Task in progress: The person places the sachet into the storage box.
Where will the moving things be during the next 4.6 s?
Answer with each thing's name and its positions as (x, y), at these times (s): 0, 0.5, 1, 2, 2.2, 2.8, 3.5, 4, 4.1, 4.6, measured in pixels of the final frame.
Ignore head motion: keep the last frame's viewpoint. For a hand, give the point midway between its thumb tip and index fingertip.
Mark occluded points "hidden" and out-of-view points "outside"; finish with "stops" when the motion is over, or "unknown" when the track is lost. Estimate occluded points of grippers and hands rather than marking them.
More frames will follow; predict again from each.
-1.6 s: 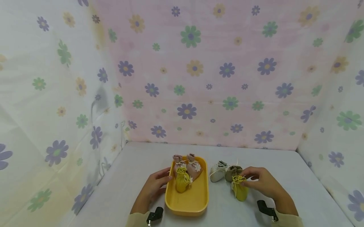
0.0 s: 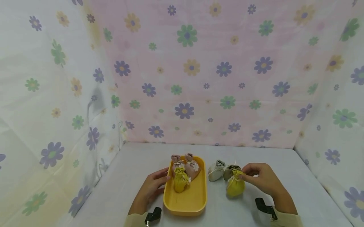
yellow drawstring sachet: (236, 185) (237, 181) (230, 177) (208, 173) (203, 173) (197, 177) (197, 182) stops
right hand: (236, 175) (237, 173) (230, 167) (208, 163) (204, 164) (198, 167) (196, 172) stops

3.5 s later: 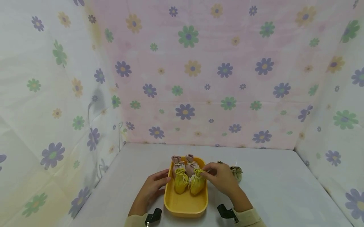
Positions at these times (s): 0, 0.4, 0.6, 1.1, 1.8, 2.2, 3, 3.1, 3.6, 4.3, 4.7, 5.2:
right hand: (197, 173) (196, 175) (196, 175) (198, 174) (219, 157) (222, 157) (215, 165) (216, 165) (215, 165) (216, 161) (217, 160) (217, 158)

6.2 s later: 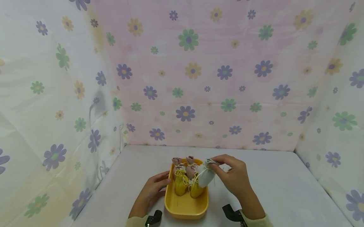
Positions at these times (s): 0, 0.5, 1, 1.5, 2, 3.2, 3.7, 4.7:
pale blue-white drawstring sachet: (206, 175) (196, 182) (188, 190) (184, 195) (179, 198) stops
right hand: (206, 163) (195, 170) (184, 179) (178, 185) (175, 188) (173, 192) (174, 190) (216, 159)

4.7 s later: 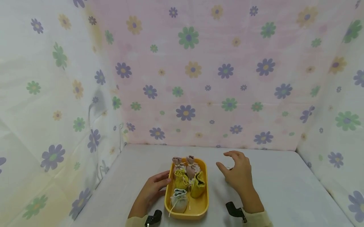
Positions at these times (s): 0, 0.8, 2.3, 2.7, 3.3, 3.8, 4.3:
olive green drawstring sachet: hidden (233, 176) (234, 172) (234, 171) (225, 180) (221, 186) (210, 190)
right hand: (216, 159) (228, 164) (234, 162) (233, 161) (224, 170) (218, 175) (206, 180)

